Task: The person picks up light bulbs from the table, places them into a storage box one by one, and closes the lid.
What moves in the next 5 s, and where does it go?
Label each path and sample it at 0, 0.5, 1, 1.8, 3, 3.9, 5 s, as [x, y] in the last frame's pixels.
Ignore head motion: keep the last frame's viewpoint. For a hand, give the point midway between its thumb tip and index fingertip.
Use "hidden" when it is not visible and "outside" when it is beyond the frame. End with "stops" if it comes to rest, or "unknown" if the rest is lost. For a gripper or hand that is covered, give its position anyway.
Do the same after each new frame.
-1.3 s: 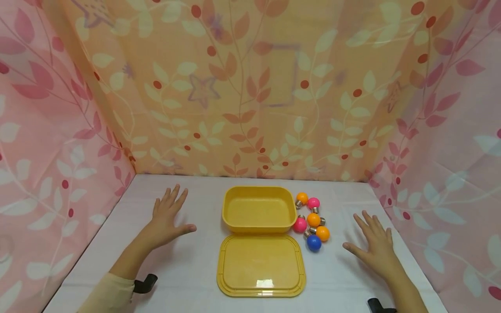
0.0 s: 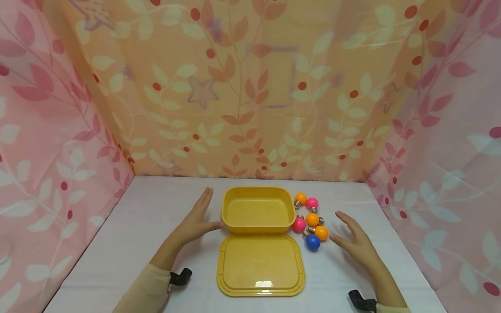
orange light bulb: [321, 233] [321, 233] [321, 233] [321, 233] [324, 224] [299, 197] [257, 190]
left hand: [216, 207] [221, 209] [225, 214] stops
right hand: [333, 225] [330, 227] [327, 231] [321, 235] [325, 226] [299, 198] [256, 190]

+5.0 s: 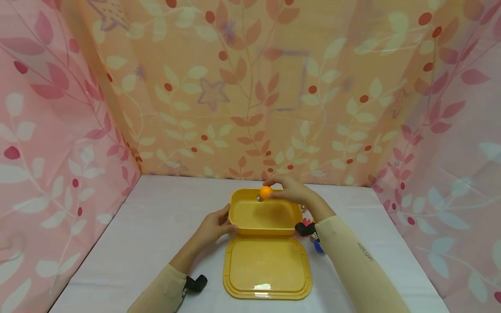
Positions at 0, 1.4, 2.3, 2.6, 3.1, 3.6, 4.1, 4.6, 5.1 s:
orange light bulb: [265, 192] [241, 204] stops
right hand: [264, 192] [239, 203] [243, 195] [253, 193] [271, 197] [288, 205] [302, 211] [317, 211] [326, 218]

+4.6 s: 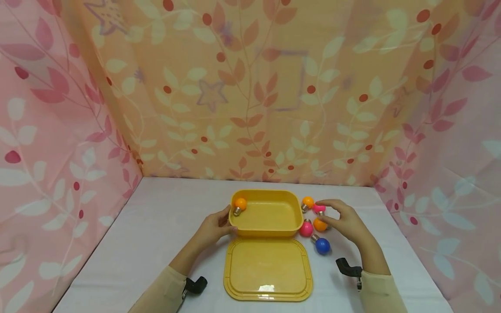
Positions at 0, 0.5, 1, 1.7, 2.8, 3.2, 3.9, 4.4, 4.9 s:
orange light bulb: [320, 225] [320, 225] [320, 225] [321, 225] [324, 220] [323, 214] [303, 206] [286, 198] [267, 202]
right hand: [317, 212] [327, 218] [328, 224] [326, 228] [332, 220] [332, 214] [312, 207] [294, 198] [271, 200]

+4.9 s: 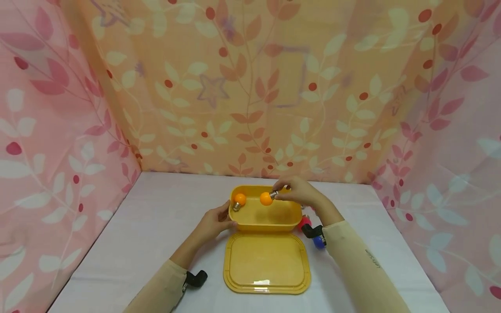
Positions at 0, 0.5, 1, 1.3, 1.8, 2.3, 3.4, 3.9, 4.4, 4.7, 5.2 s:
orange light bulb: [267, 198] [252, 204] [245, 215] [243, 221] stops
right hand: [271, 196] [256, 201] [247, 209] [247, 216] [247, 220] [255, 210] [288, 214] [310, 207] [320, 209] [321, 222] [319, 237]

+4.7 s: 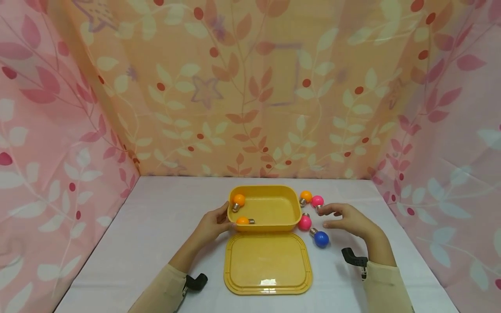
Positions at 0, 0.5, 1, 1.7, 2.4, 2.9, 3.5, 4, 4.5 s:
blue light bulb: [321, 239] [321, 239] [322, 236] [322, 219] [318, 212] [310, 207] [291, 199] [287, 201] [285, 208]
right hand: [320, 220] [319, 236] [322, 235] [323, 220] [319, 214] [310, 208] [291, 200] [286, 201] [285, 210]

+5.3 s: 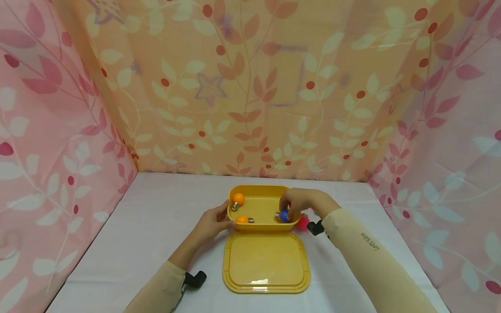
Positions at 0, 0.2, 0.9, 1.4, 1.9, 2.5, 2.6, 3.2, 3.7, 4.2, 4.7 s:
pink light bulb: [303, 223] [303, 223] [303, 223] [303, 223] [303, 223] [303, 223] [303, 223] [303, 227] [303, 228] [310, 223] [311, 212]
right hand: [283, 217] [284, 219] [287, 208] [301, 209] [310, 208] [310, 214] [309, 215] [303, 225] [307, 228] [315, 222] [317, 211]

